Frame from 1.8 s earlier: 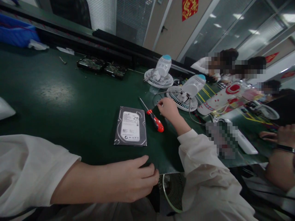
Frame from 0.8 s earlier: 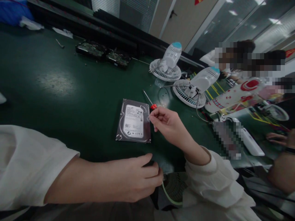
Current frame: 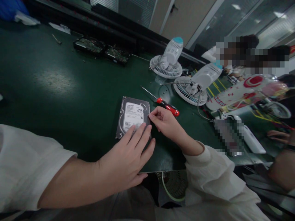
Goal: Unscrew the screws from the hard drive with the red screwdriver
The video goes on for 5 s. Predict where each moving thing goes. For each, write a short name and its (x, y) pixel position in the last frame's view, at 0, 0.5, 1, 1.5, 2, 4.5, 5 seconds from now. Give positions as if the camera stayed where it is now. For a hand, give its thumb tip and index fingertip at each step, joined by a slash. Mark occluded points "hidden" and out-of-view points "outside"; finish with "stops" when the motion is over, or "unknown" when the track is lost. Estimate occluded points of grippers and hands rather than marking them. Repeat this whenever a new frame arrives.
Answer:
red and black screwdriver: (163, 103) (163, 103) (163, 103) (163, 103) (163, 103) hidden (200, 94)
grey hard drive with white label: (134, 118) (134, 118) (134, 118) (134, 118) (134, 118) (135, 128) (134, 129)
small dark screw: (149, 115) (149, 116) (149, 115) (148, 116) (148, 117) hidden (154, 128)
left hand: (148, 173)/(153, 139) (147, 173)/(153, 141) (147, 173)/(153, 141) (147, 173)/(153, 141) (147, 172)/(154, 141) (153, 162)/(152, 137) (152, 162)/(152, 138)
right hand: (146, 113)/(145, 114) (145, 113)/(145, 115) (146, 112)/(146, 115) (145, 115)/(150, 117) (154, 106)/(160, 112) unknown

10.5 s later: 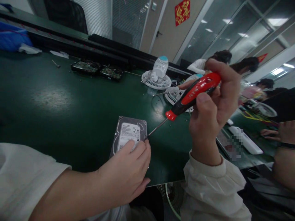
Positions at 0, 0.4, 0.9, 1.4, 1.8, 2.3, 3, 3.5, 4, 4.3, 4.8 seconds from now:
right hand: (196, 102)/(214, 62) (194, 98)/(213, 60) (194, 96)/(210, 65) (188, 97)/(214, 64) (193, 97)/(210, 65) (191, 97)/(210, 64) (194, 95)/(212, 65) (197, 94)/(210, 64) (203, 93)/(212, 65) (203, 92)/(211, 64) (206, 90)/(209, 64)

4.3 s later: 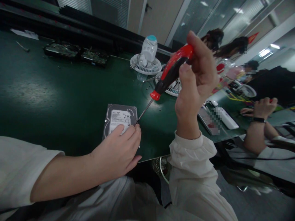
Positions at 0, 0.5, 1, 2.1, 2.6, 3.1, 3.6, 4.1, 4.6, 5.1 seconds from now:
right hand: (183, 68)/(190, 36) (186, 66)/(188, 37) (185, 69)/(190, 40) (184, 72)/(192, 39) (173, 73)/(189, 41) (173, 74)/(191, 36) (184, 74)/(195, 35) (185, 76)/(195, 37) (185, 76)/(198, 42) (171, 77)/(192, 41)

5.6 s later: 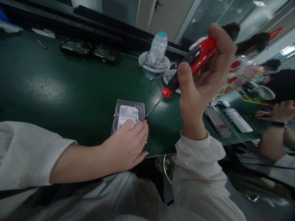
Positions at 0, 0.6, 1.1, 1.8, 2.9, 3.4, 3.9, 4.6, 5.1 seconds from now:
right hand: (184, 73)/(214, 28) (193, 70)/(214, 28) (193, 71)/(215, 29) (197, 72)/(216, 33) (182, 74)/(214, 32) (191, 75)/(213, 37) (191, 75)/(217, 36) (194, 72)/(218, 31) (193, 73)/(220, 37)

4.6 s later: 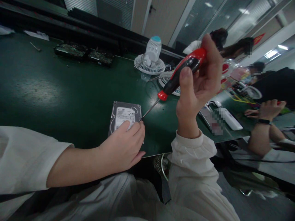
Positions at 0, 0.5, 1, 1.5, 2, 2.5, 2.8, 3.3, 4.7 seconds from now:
right hand: (185, 76)/(203, 39) (184, 77)/(205, 45) (188, 79)/(208, 40) (195, 76)/(206, 39) (194, 76)/(208, 41) (187, 71)/(208, 48) (195, 71)/(202, 48) (188, 75)/(203, 43) (187, 73)/(207, 48)

